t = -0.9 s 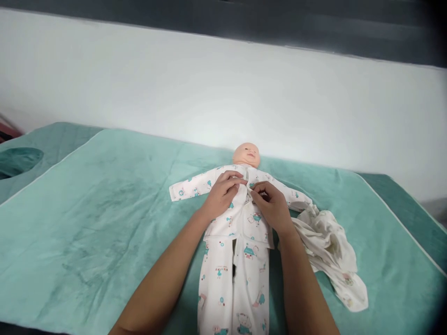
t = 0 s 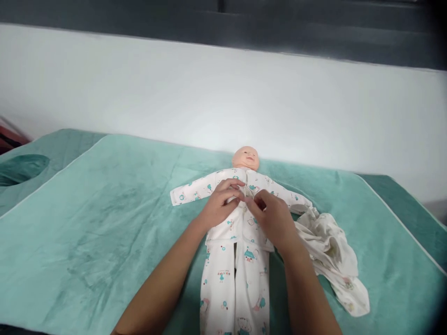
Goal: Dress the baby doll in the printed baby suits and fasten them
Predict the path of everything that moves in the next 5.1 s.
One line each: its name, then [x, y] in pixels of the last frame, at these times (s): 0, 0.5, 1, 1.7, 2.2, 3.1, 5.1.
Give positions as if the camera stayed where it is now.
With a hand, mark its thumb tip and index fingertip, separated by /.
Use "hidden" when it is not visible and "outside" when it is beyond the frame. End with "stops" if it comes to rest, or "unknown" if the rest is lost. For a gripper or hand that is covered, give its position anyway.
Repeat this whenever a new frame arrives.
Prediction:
white baby shirt with teal print: [241, 210] [240, 209] [241, 209] [213, 194] [216, 201] [271, 206] [280, 205]
left hand: [237, 198]/[245, 202] [239, 213]/[244, 211] [242, 205]/[248, 208] [200, 178]/[202, 181] [221, 180]/[222, 176] [203, 183]/[206, 177] [212, 185]/[212, 174]
right hand: [247, 200]/[256, 208] [251, 219]/[257, 227] [253, 209]/[252, 215] [273, 194]/[274, 198] [261, 186]/[265, 193] [297, 213]/[301, 218] unknown

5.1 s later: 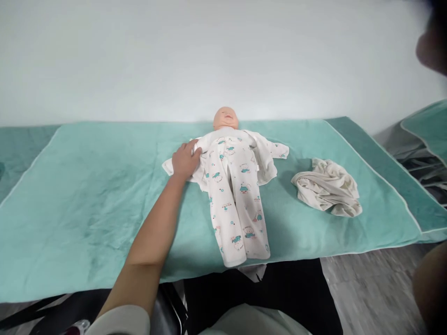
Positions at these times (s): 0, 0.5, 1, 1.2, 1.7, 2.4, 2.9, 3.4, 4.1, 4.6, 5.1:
baby doll: [228, 140] [228, 140] [228, 140] [228, 140] [223, 143] [234, 147] [227, 148] [228, 140] [222, 144] [220, 143] [205, 140]
white baby shirt with teal print: [260, 154] [258, 155] [257, 156] [198, 166] [194, 172] [197, 169] [195, 172] [260, 155] [259, 156] [260, 158] [255, 162]
left hand: [197, 152]/[195, 143] [197, 152]/[194, 143] [196, 152]/[194, 143] [192, 152]/[193, 143] [189, 153]/[189, 150] [184, 160]/[186, 144] [185, 160]/[182, 156] [191, 152]/[188, 141] [243, 149]/[241, 139] [250, 146]/[250, 145] [231, 135]/[236, 131]

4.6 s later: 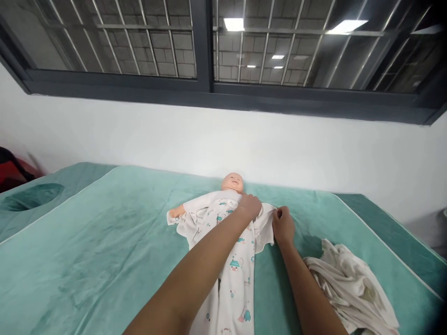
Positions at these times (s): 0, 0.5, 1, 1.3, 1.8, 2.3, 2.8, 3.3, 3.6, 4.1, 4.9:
baby doll: [229, 200] [214, 196] [220, 204] [224, 215] stops
white baby pants with teal print: [230, 277] [230, 277] [230, 277] [230, 277] [213, 288] [214, 298] [219, 322] [221, 324] outside outside outside
left hand: [256, 209]/[257, 208] [238, 196]/[243, 194] [254, 213]/[255, 205] [206, 209]/[208, 204] [201, 239]/[204, 218] [204, 228]/[198, 232] [200, 271]/[204, 243] [201, 258]/[197, 255] [202, 301]/[205, 266] [196, 310]/[196, 297] outside
right hand: [277, 211]/[277, 214] [288, 214]/[290, 216] [287, 210]/[282, 209] [274, 213]/[272, 210] [239, 230]/[242, 215] [239, 230]/[246, 221] [248, 236]/[254, 239] [249, 258]/[250, 257] [243, 293]/[244, 273] [251, 300]/[256, 298] outside/[256, 328]

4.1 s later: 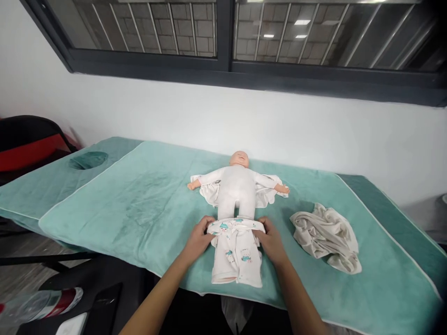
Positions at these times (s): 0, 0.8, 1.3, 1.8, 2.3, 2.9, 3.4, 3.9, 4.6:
baby doll: [237, 187] [237, 187] [237, 187] [237, 187] [238, 189] [240, 189] [186, 161] [159, 164] [165, 165]
white baby shirt with teal print: [263, 195] [263, 195] [263, 195] [263, 195] [263, 195] [263, 195] [263, 195] [263, 195] [235, 193]
white baby pants with teal print: [236, 249] [233, 266] [227, 294] [194, 213] [189, 210] [196, 210] [196, 210] [196, 210] [194, 206]
left hand: [216, 232]/[216, 226] [223, 275]/[221, 247] [211, 276]/[221, 260] [167, 210]/[171, 201] [224, 218]/[223, 211] [236, 211]/[242, 208] [169, 175]/[183, 180] [140, 176]/[147, 178] [213, 202]/[218, 195]
right hand: [254, 230]/[257, 229] [250, 259]/[256, 245] [256, 296]/[249, 271] [220, 190]/[220, 193] [244, 168]/[247, 177] [241, 169]/[237, 172] [194, 142]/[195, 150] unknown

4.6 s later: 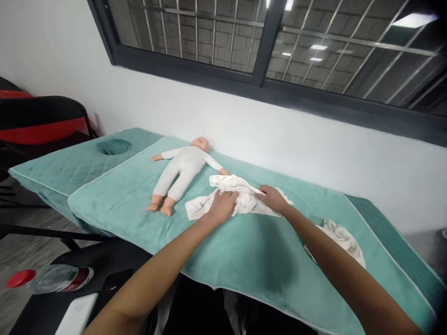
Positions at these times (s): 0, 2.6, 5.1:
white baby shirt with teal print: [255, 197] [101, 330] hidden
white baby pants with teal print: [217, 204] [121, 309] hidden
cream printed baby shirt: [335, 240] [335, 240] [330, 249]
cream printed baby pants: [348, 249] [348, 249] [339, 268]
left hand: [234, 203]/[239, 197] [133, 311]/[115, 303] [216, 264]/[225, 269]
right hand: [257, 193]/[261, 196] [272, 218]/[268, 216] [325, 228]/[321, 231]

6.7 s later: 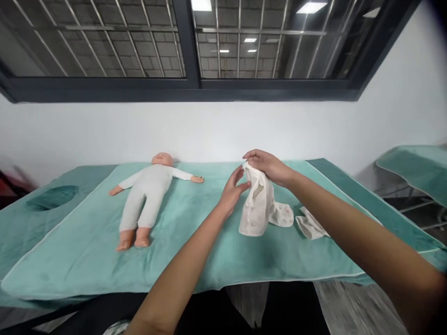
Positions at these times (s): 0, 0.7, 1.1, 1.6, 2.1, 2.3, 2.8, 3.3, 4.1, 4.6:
cream printed baby shirt: [258, 203] [234, 190] [241, 202] [243, 214] [236, 197] [235, 198] [232, 196] [233, 194] stops
left hand: [250, 181]/[245, 167] [205, 183]/[211, 177] [196, 199]/[205, 198] [196, 194]/[196, 190] [203, 183]/[204, 182] [206, 185]/[205, 181] [212, 184]/[215, 182] [222, 187]/[219, 178] [217, 213]/[220, 211] [221, 217]/[222, 216]
right hand: [248, 162]/[245, 158] [253, 175]/[241, 175] [274, 184]/[263, 186] [279, 192]/[281, 191] [259, 179]/[259, 175] [257, 179]/[256, 172] [244, 187]/[242, 183] [240, 187]/[243, 177] [266, 207]/[261, 206] [265, 208]/[266, 204]

